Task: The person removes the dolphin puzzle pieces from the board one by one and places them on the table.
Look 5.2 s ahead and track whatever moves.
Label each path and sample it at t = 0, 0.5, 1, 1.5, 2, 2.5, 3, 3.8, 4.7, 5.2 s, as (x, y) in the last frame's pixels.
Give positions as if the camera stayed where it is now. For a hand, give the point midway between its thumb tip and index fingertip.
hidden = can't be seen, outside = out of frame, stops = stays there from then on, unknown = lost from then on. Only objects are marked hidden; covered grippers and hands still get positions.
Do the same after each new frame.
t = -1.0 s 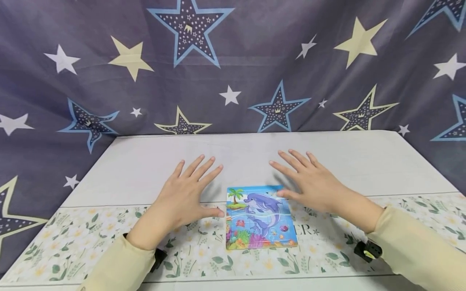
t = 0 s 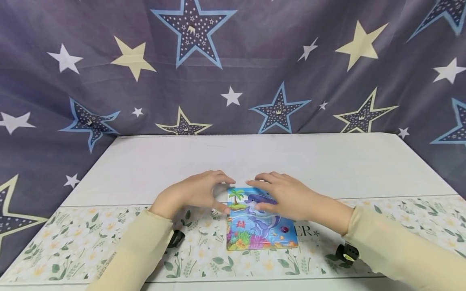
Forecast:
palm tree puzzle piece: (237, 197) (237, 197) (237, 197) (237, 197) (236, 197) (236, 197) (239, 196) (241, 192) (269, 175) (286, 165)
right hand: (245, 194) (238, 197) (235, 199) (236, 199) (235, 198) (235, 199) (234, 197) (237, 190) (268, 173) (281, 160)

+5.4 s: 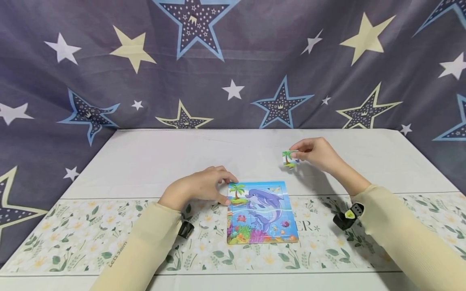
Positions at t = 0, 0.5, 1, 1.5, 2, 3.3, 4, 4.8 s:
right hand: (286, 153) (286, 148) (283, 148) (284, 149) (284, 150) (264, 168) (246, 187) (243, 197)

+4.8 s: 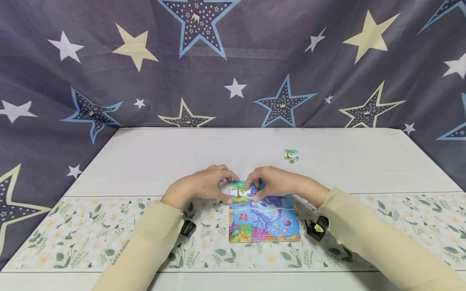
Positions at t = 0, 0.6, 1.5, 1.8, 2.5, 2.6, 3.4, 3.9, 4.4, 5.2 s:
dolphin head puzzle piece: (257, 189) (258, 189) (258, 188) (259, 188) (264, 185) (267, 184) (290, 174) (303, 162) (309, 152) (312, 154)
right hand: (245, 195) (244, 195) (252, 188) (254, 187) (260, 181) (262, 180) (286, 168) (298, 156) (304, 147) (308, 148)

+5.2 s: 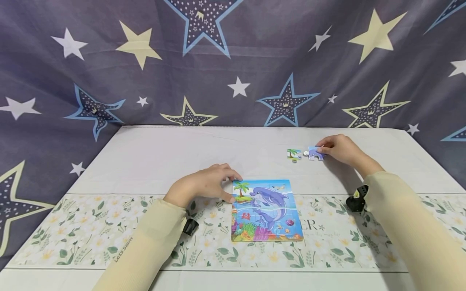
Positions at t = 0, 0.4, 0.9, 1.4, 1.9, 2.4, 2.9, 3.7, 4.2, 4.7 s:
right hand: (311, 148) (310, 149) (309, 149) (298, 153) (282, 167) (270, 185) (267, 196) (268, 198) (267, 195) (266, 192)

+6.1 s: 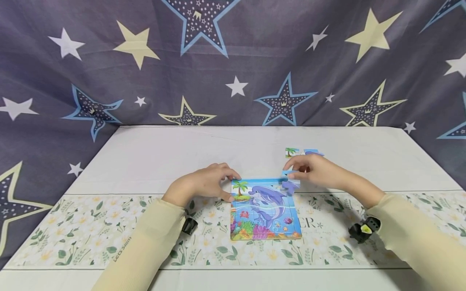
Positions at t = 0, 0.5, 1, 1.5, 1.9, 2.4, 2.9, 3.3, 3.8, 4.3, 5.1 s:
sky and dolphin back puzzle piece: (290, 180) (310, 175) (325, 166) (331, 160) (334, 154) stops
right hand: (282, 174) (302, 169) (319, 160) (324, 153) (327, 147) (328, 147) (326, 149) (326, 149) (316, 151) (298, 160) (267, 184)

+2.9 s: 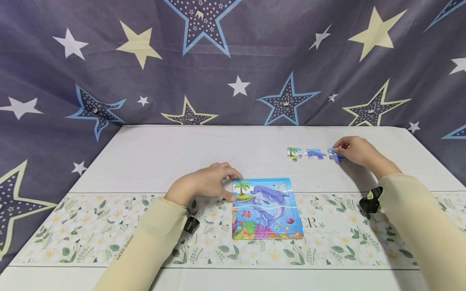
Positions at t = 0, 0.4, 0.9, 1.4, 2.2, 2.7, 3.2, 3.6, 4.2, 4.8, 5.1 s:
right hand: (329, 148) (328, 149) (318, 151) (300, 160) (269, 184) (251, 193) (245, 198) (244, 202) (245, 204) (247, 200) (246, 200)

